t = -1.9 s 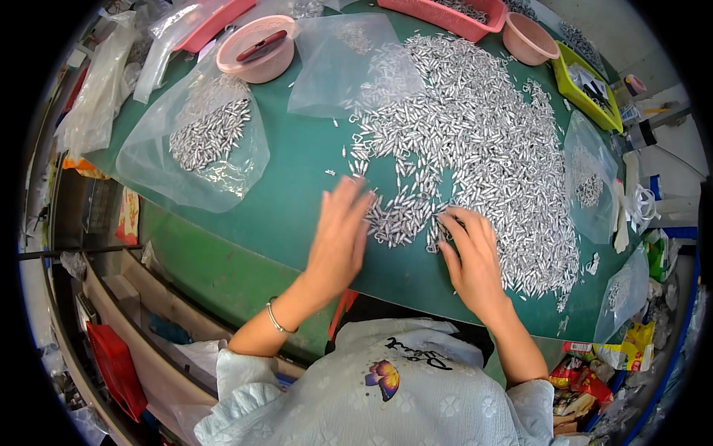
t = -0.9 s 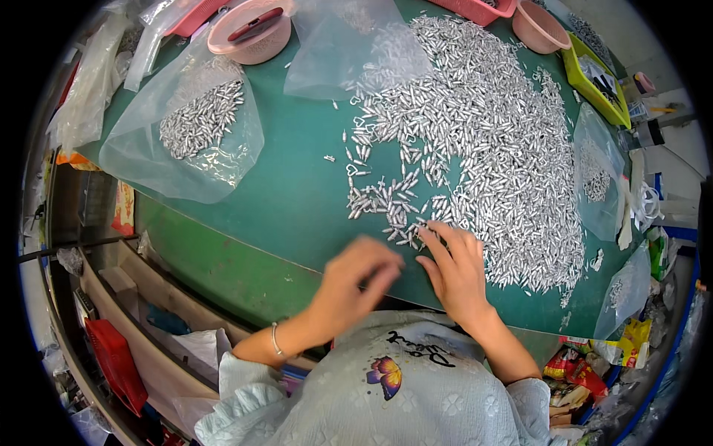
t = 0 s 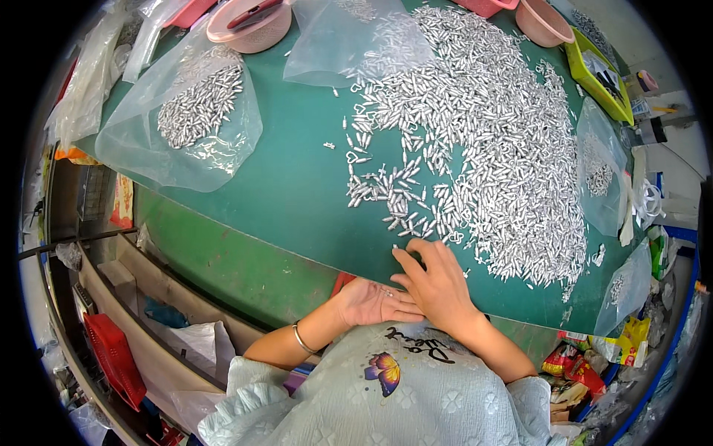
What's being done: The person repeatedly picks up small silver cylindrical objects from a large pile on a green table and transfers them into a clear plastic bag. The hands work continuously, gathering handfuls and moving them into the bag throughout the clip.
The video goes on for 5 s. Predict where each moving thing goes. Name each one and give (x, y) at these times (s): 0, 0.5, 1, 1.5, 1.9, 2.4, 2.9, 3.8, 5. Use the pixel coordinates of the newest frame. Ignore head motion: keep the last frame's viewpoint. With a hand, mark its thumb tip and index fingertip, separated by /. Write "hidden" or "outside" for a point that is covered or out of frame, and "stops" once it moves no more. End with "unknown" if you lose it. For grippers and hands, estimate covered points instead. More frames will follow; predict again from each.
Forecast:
handful of small silver cylindrical pieces: (390, 294) (382, 295) (384, 297) (390, 294) (391, 295) (392, 296) (390, 296) (389, 294) (357, 285)
left hand: (384, 255)/(423, 278) (379, 257)/(416, 275) (386, 256)/(427, 280) (384, 253)/(426, 270) (388, 254)/(426, 271) (392, 256)/(432, 277) (393, 255)/(434, 280) (385, 252)/(427, 275) (353, 262)/(382, 262)
right hand: (407, 286)/(403, 263) (394, 287)/(389, 270) (410, 252)/(411, 233) (417, 283)/(414, 268) (411, 297)/(410, 281) (420, 260)/(417, 247) (407, 225)/(399, 190) (412, 263)/(411, 246) (359, 277)/(350, 255)

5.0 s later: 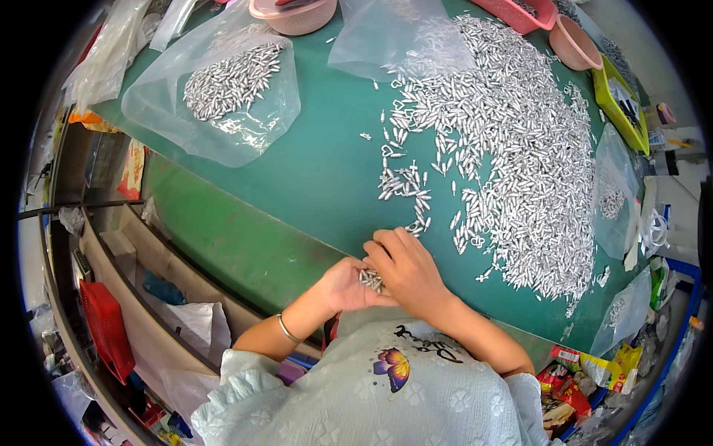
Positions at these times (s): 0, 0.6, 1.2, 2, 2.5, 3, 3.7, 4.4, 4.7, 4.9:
handful of small silver cylindrical pieces: (371, 280) (376, 280) (388, 284) (402, 290) (391, 289) (387, 284) (391, 287) (401, 295) stops
left hand: (369, 256)/(398, 259) (378, 247)/(416, 267) (387, 243)/(426, 266) (404, 258)/(431, 274) (402, 269)/(425, 284) (390, 254)/(417, 267) (388, 245)/(425, 262) (407, 276)/(423, 284) stops
right hand: (377, 271)/(371, 248) (413, 244)/(423, 224) (427, 256)/(429, 243) (415, 258)/(414, 245) (414, 211)/(423, 192) (400, 296)/(401, 281) (425, 287)/(423, 272) (421, 206)/(419, 182) (434, 216)/(429, 201) (443, 229)/(437, 212)

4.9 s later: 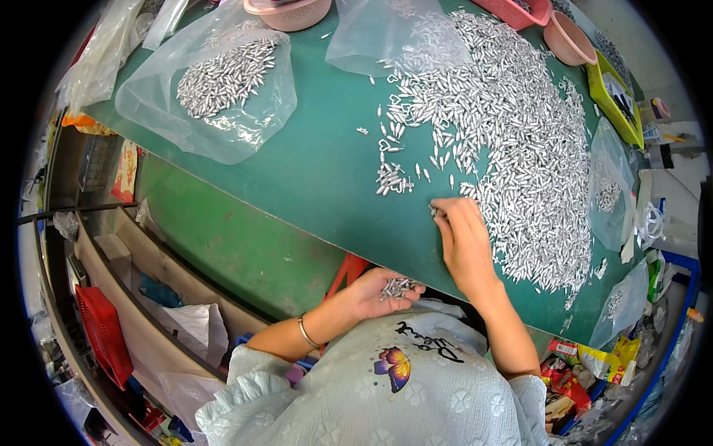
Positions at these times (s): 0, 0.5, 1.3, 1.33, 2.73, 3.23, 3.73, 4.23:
right hand: (443, 223)/(436, 207) (420, 242)/(418, 220) (434, 202)/(424, 187) (434, 203)/(426, 188) (405, 199)/(414, 183) (387, 236)/(390, 210) (428, 204)/(428, 190) (409, 256)/(401, 232)

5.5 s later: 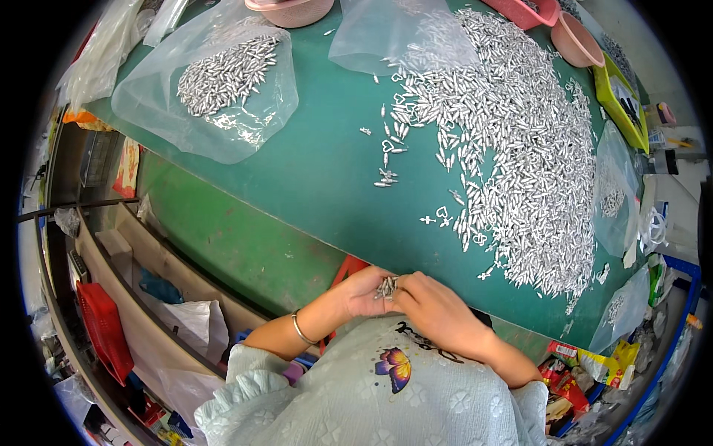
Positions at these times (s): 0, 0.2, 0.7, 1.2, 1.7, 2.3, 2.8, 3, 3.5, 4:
handful of small silver cylindrical pieces: (387, 288) (395, 288) (397, 288) (378, 286) (377, 279) (379, 280) (373, 279) (363, 267) (360, 263) (354, 271)
left hand: (395, 262)/(419, 275) (401, 262)/(428, 280) (404, 261)/(429, 280) (385, 266)/(404, 273) (388, 262)/(399, 267) (389, 259)/(401, 266) (381, 261)/(391, 263) (370, 245)/(377, 253) (364, 246)/(375, 248) (352, 252)/(365, 254)
right hand: (405, 308)/(409, 297) (457, 222)/(463, 214) (462, 192)/(469, 185) (391, 281)/(393, 267) (384, 194)/(390, 175) (385, 193)/(391, 179) (385, 290)/(387, 284) (395, 272)/(395, 268) (405, 252)/(406, 251) (461, 200)/(460, 196)

